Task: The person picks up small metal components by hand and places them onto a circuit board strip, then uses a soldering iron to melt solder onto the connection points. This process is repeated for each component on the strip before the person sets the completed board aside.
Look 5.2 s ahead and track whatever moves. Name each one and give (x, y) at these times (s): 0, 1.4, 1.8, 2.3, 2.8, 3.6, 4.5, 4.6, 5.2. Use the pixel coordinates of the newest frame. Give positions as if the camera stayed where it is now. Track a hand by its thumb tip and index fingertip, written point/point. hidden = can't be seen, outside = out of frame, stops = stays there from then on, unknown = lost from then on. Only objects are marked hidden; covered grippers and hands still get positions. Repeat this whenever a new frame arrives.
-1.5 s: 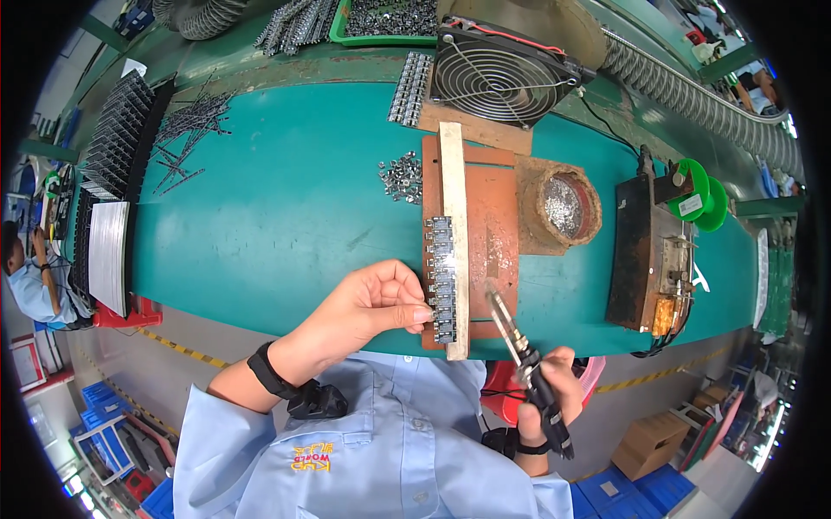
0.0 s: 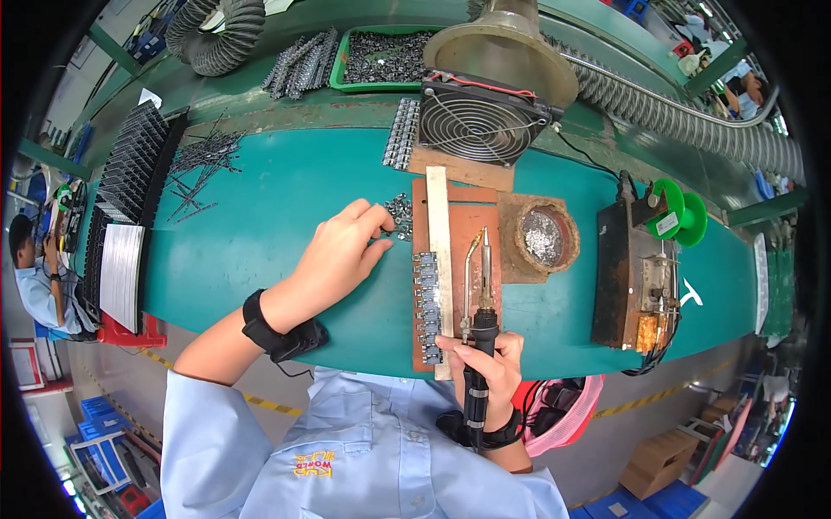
black-handled soldering iron: (484, 326) (489, 323) (512, 319) (509, 318) (508, 319) (506, 320) (488, 417) stops
small metal component: hidden (402, 355) (407, 363) (400, 353) (409, 348) hidden (425, 350) stops
left hand: (384, 244)/(383, 233) (394, 359)/(413, 340) (397, 366)/(402, 356) (391, 357)/(397, 346) (401, 349)/(399, 343) unknown
right hand: (449, 351)/(454, 345) (453, 345)/(461, 344) (477, 351)/(494, 340) (477, 349)/(492, 340) unknown

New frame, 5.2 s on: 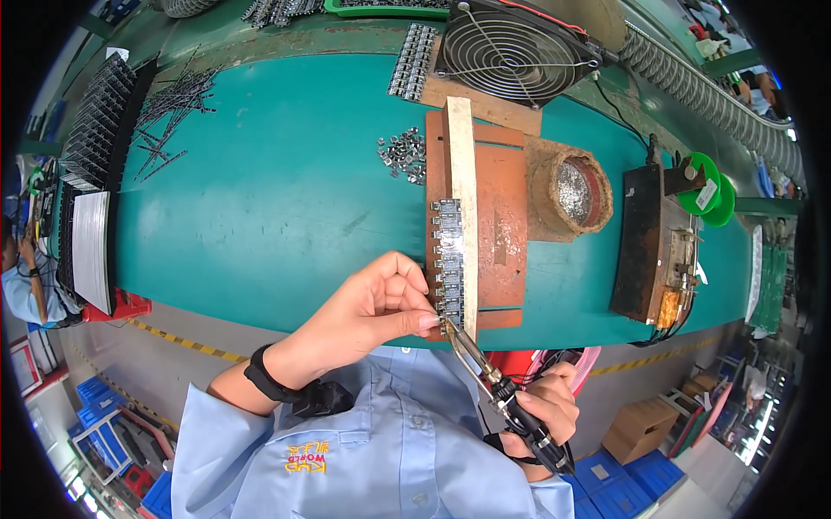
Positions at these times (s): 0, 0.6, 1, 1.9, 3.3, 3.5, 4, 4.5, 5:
black-handled soldering iron: (506, 394) (508, 391) (589, 322) (562, 287) (560, 278) (559, 278) (557, 280) (559, 282) (573, 322)
small metal component: hidden hidden hidden hidden (414, 315) (419, 321) (428, 330) (434, 331) (436, 331)
left hand: (430, 318)/(423, 293) (430, 317)/(422, 292) (430, 318)/(423, 294) (380, 196)/(379, 178) (402, 320)/(408, 313) (405, 326)/(409, 315) (417, 336)/(420, 324) (424, 335)/(422, 305) (427, 332)/(426, 305)
right hand: (494, 428)/(516, 396) (500, 427)/(527, 391) (558, 360)/(595, 331) (534, 326)/(568, 299) (533, 314)/(566, 288) (532, 316)/(566, 290) (530, 318)/(564, 291) (530, 320)/(564, 295) (549, 366)/(581, 327)

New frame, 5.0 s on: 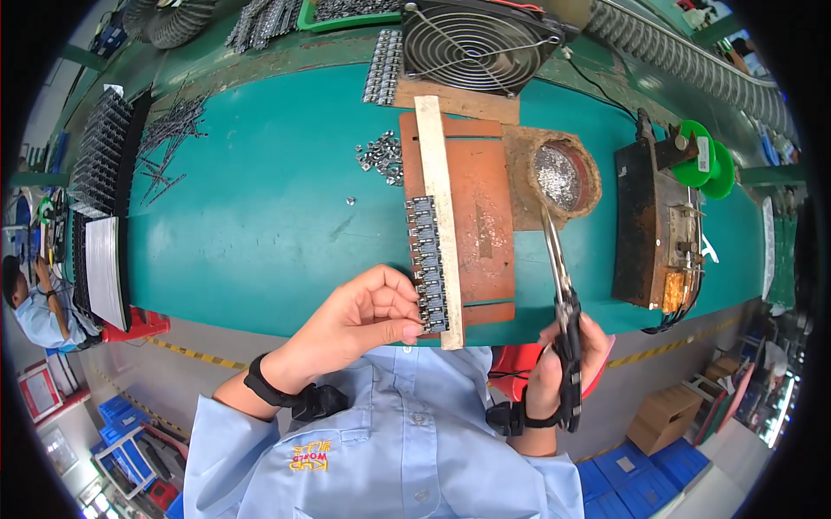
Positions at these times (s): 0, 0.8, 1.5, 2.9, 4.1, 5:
black-handled soldering iron: (567, 311) (501, 394) (500, 396) (519, 280) (523, 268) (538, 293)
left hand: (415, 330)/(413, 303) (418, 328)/(407, 310) (418, 327)/(405, 310) (426, 341)/(425, 305) (419, 301)/(419, 275) (441, 319)/(436, 284)
right hand: (543, 358)/(578, 316) (493, 430)/(514, 398) (497, 431)/(515, 398) (482, 324)/(504, 298) (465, 324)/(502, 293) (475, 343)/(516, 319)

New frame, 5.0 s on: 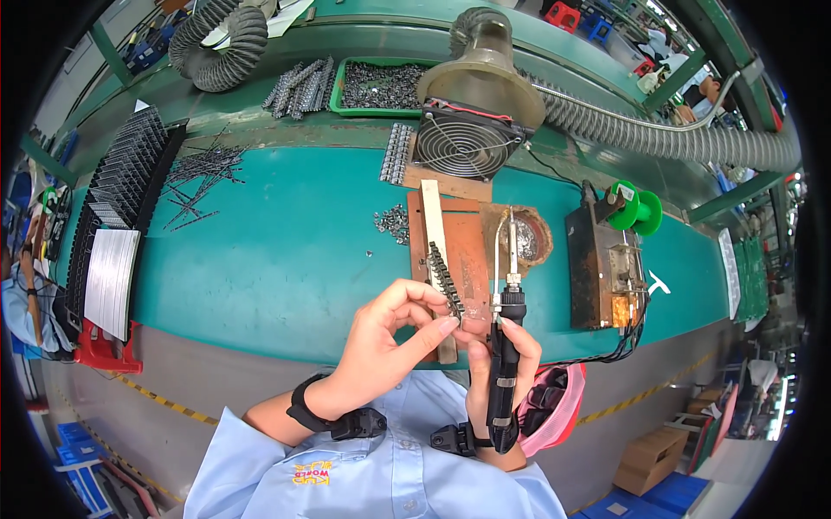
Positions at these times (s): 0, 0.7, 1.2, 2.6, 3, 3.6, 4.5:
circuit board strip: (444, 280) (440, 285) (437, 296) (437, 303) (443, 300) (294, 77) (307, 78)
circuit board strip: (391, 153) (391, 153) (391, 153) (391, 153) (391, 153) (391, 153) (358, 149)
circuit board strip: (403, 156) (403, 156) (403, 156) (403, 156) (403, 156) (403, 156) (367, 158)
left hand: (447, 325)/(442, 302) (439, 334)/(438, 308) (430, 348)/(430, 320) (409, 354)/(412, 322) (401, 353)/(408, 323) (294, 98)/(286, 91) (368, 162)/(356, 147)
right hand: (470, 347)/(498, 323) (470, 349)/(497, 325) (491, 318)/(510, 299) (486, 323)/(504, 305) unknown

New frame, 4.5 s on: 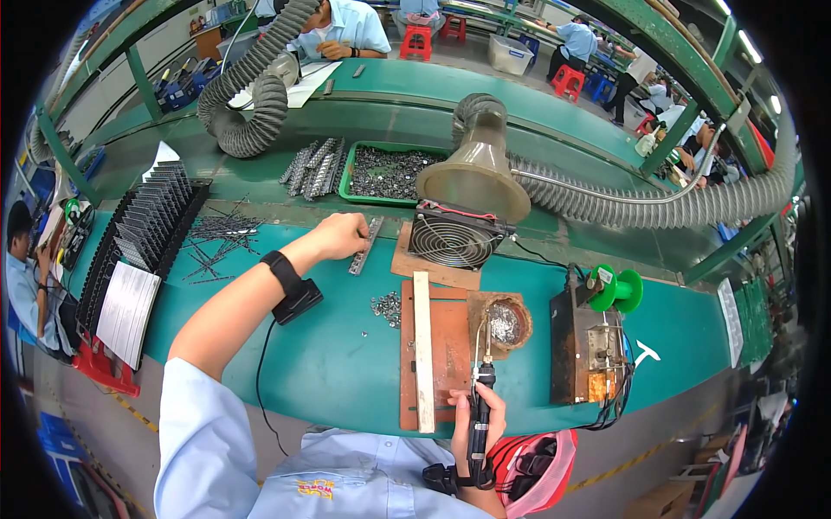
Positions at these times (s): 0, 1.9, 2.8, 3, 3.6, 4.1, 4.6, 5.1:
black-handled soldering iron: hidden (482, 381) (480, 380) (480, 379) (480, 375) (483, 376) (505, 392) (506, 393)
circuit board strip: (358, 237) (413, 380) stops
left hand: (368, 248)/(359, 231) (412, 386)/(403, 372) (420, 411)/(415, 361) (418, 430)/(416, 381) (407, 465)/(419, 424) (372, 313)/(372, 293) (380, 297)/(385, 286) (382, 311)/(383, 304)

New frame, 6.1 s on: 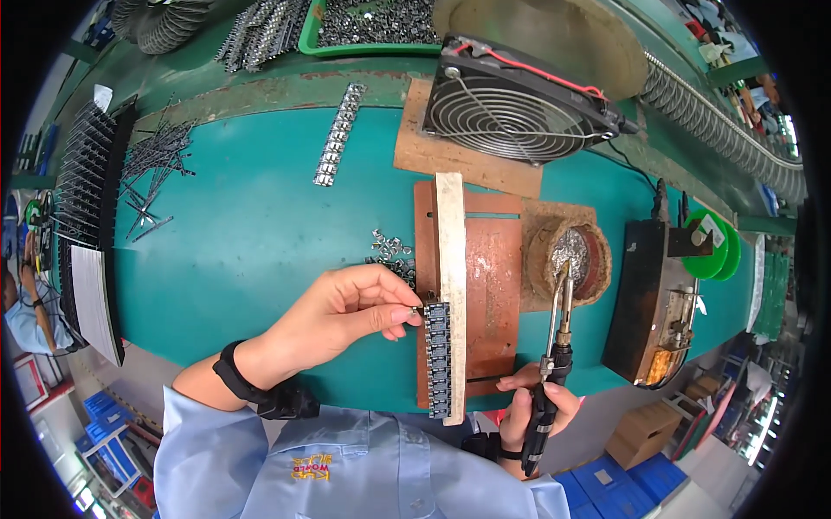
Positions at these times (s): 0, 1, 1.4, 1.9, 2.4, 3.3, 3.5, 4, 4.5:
small metal component: (380, 337) (380, 337) (380, 337) (404, 325) (428, 312) (444, 307) stops
left hand: (405, 313)/(412, 307) (410, 309)/(418, 303) (374, 322)/(383, 308) (396, 331)/(403, 326) (401, 312)/(406, 292) (408, 310)/(405, 300) (406, 310)/(404, 300) (404, 308)/(403, 289) (404, 313)/(403, 292)

